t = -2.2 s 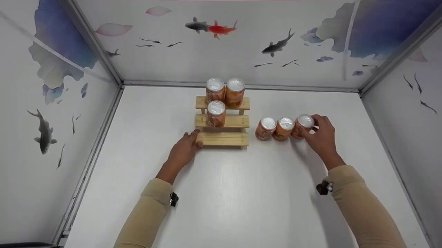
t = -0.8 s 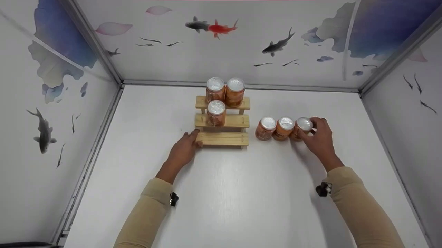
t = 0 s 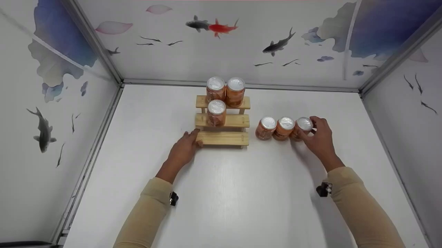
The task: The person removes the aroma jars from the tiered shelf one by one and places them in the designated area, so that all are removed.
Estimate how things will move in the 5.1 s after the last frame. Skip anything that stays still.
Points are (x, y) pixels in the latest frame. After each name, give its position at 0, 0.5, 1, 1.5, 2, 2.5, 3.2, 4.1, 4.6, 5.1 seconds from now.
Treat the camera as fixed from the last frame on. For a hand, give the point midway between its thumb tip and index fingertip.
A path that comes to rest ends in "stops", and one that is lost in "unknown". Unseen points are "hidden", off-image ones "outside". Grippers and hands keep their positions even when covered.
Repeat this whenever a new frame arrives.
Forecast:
right hand: (305, 126) (306, 122) (303, 116) (287, 112) (269, 112) (257, 115) (240, 117) (228, 114) (223, 112) (221, 111)

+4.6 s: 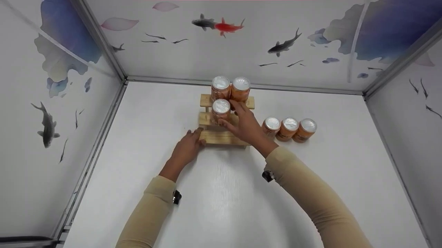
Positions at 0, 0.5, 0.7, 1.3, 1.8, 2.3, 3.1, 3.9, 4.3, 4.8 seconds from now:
orange aroma jar with silver lid: (221, 112) (221, 113) (221, 113) (221, 112) (221, 112) (224, 112) (235, 116) (248, 120) (253, 123) (257, 127)
right hand: (227, 112) (225, 110) (225, 110) (225, 109) (224, 110) (227, 109) (237, 113) (250, 117) (256, 120) (261, 125)

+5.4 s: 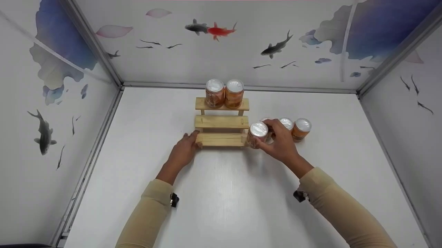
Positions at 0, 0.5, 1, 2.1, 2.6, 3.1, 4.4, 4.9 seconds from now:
orange aroma jar with silver lid: (257, 135) (262, 140) (266, 143) stops
right hand: (261, 132) (266, 138) (269, 141) (271, 143) (271, 142) (270, 142) (272, 128) (263, 119)

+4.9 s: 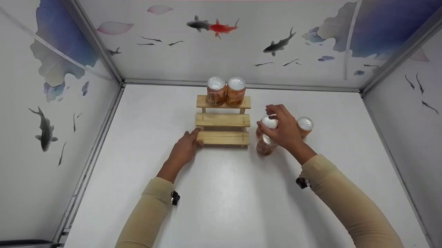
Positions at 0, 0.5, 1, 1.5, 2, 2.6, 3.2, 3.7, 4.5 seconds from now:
right hand: (264, 117) (256, 107) (251, 101) (245, 96) (243, 92) (240, 90) stops

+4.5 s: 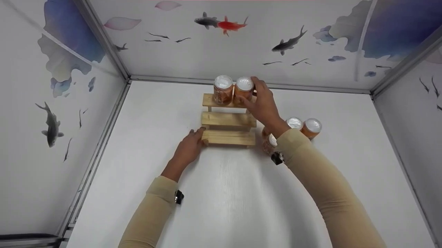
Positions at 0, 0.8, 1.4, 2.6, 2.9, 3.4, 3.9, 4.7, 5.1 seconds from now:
orange aroma jar with silver lid: (244, 91) (258, 96) (275, 105) (301, 127) (303, 130) (302, 135) (301, 139) (295, 145) (294, 145)
right hand: (247, 89) (262, 93) (280, 102) (305, 126) (307, 128) (307, 133) (304, 138) (298, 144) (296, 145)

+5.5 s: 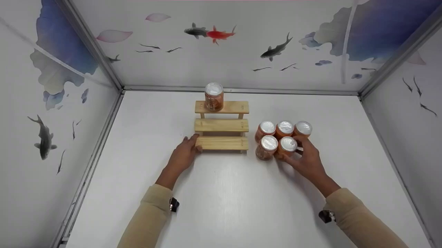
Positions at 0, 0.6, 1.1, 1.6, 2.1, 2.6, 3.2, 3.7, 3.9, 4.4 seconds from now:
right hand: (288, 148) (287, 147) (287, 147) (288, 147) (290, 143) (291, 139) (285, 127) (272, 119) (266, 117) (249, 110)

